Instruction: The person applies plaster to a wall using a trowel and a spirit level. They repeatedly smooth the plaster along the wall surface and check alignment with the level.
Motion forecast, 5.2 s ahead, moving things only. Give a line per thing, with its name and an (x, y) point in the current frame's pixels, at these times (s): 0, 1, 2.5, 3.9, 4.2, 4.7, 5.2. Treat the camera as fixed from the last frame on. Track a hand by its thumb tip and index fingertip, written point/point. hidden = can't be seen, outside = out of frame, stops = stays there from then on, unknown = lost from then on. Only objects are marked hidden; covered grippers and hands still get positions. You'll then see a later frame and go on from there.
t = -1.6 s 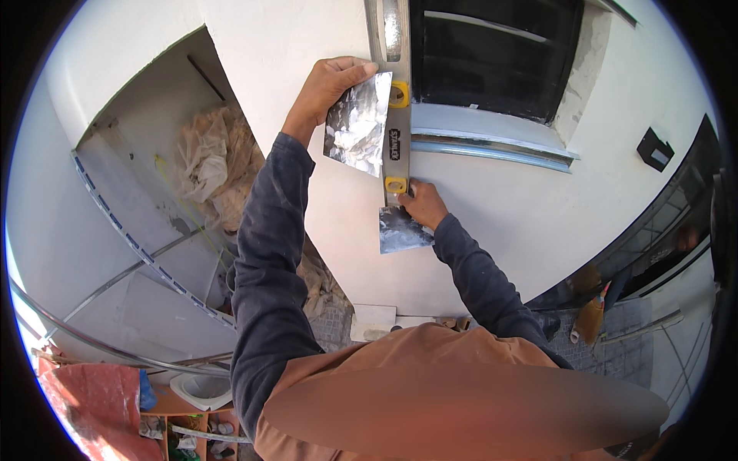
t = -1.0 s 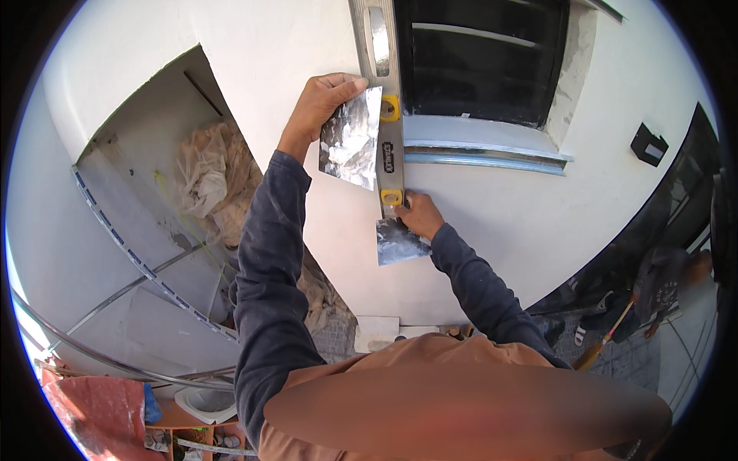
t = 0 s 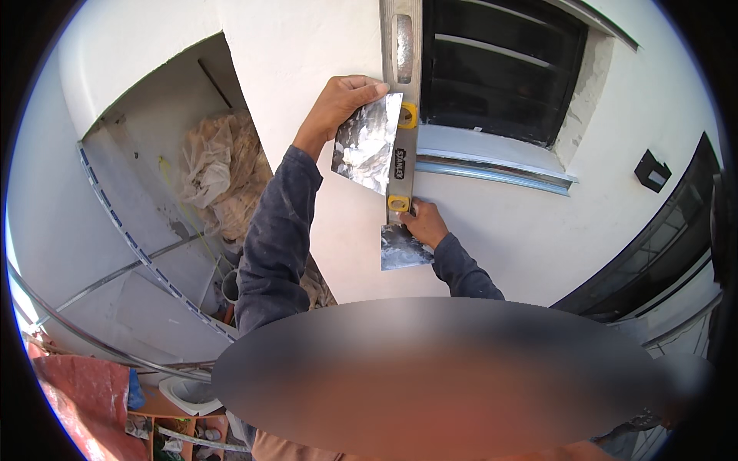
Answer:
gray and yellow spirit level: (406, 115) (406, 116) (403, 116) (390, 113) (380, 112) stops
metal scraper with white plaster: (368, 144) (367, 143) (365, 142) (361, 140) (351, 140) stops
left hand: (383, 88)/(384, 95) (383, 88)/(384, 95) (383, 88)/(384, 94) (374, 86)/(376, 89) (367, 83)/(368, 87) (365, 82)/(366, 87) (360, 82)/(361, 86)

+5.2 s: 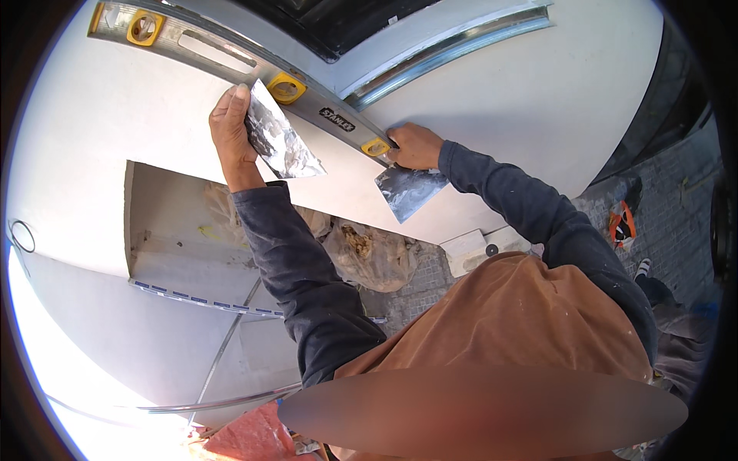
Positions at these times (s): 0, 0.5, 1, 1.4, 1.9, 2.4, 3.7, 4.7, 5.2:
gray and yellow spirit level: (284, 90) (286, 89) (287, 87) (285, 88) (284, 89) (289, 111) (411, 242) (422, 216) (420, 207)
metal scraper with white plaster: (278, 138) (280, 138) (280, 136) (280, 136) (279, 139) (281, 156) (438, 273) (446, 267) (447, 268)
dark smeared metal scraper: (408, 190) (408, 190) (409, 189) (408, 189) (407, 190) hidden (515, 225) (491, 174) (469, 182)
left hand: (240, 89)/(250, 86) (243, 88)/(250, 84) (240, 86)/(250, 82) (240, 84)/(249, 76) (240, 89)/(248, 81) (246, 109)/(247, 103) (413, 246)/(415, 245) (411, 220)/(419, 217) (405, 228)/(410, 218)

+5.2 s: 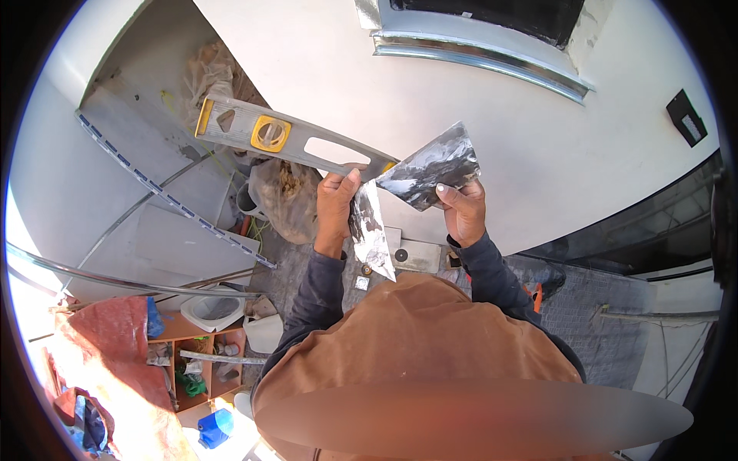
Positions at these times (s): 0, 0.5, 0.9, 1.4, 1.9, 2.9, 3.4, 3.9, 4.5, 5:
gray and yellow spirit level: (378, 165) (384, 188) (400, 192) (483, 214) (513, 236) (501, 254) (489, 257) (487, 246) stops
metal scraper with white plaster: (370, 230) (374, 238) (383, 229) (421, 258) (445, 277) (404, 277) (381, 263) (378, 270) stops
dark smeared metal scraper: (434, 168) (472, 149) (519, 176) (462, 231) (489, 253) (483, 261) (473, 262) (471, 251) stops
left hand: (355, 174)/(363, 169) (373, 183)/(373, 185) (397, 186)/(397, 187) (459, 241)/(455, 240) (472, 258)/(468, 257) (398, 261)/(400, 260) (381, 244)/(381, 247) (378, 249)/(377, 253) stops
right hand: (442, 186)/(442, 168) (490, 153)/(488, 131) (544, 141)/(535, 131) (478, 209)/(507, 215) (509, 229)/(526, 238) (495, 249)/(508, 254) (485, 252)/(497, 256) (482, 242)/(493, 247) stops

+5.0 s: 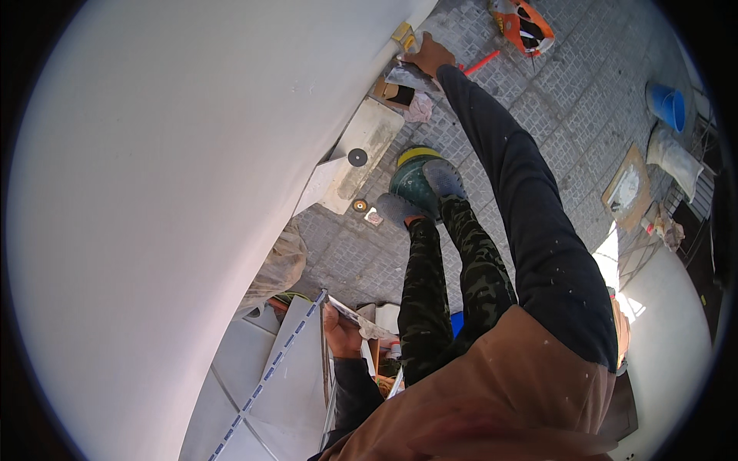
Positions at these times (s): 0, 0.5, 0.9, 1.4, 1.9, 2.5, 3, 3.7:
gray and yellow spirit level: (405, 39) (412, 66) stops
metal scraper with white plaster: (361, 322) (322, 381) hidden hidden hidden hidden hidden hidden
dark smeared metal scraper: (411, 78) (477, 179) hidden hidden hidden hidden hidden hidden
left hand: (328, 307)/(333, 299) (263, 378)/(264, 365) unknown
right hand: (401, 58)/(425, 39) (484, 163)/(472, 161) unknown

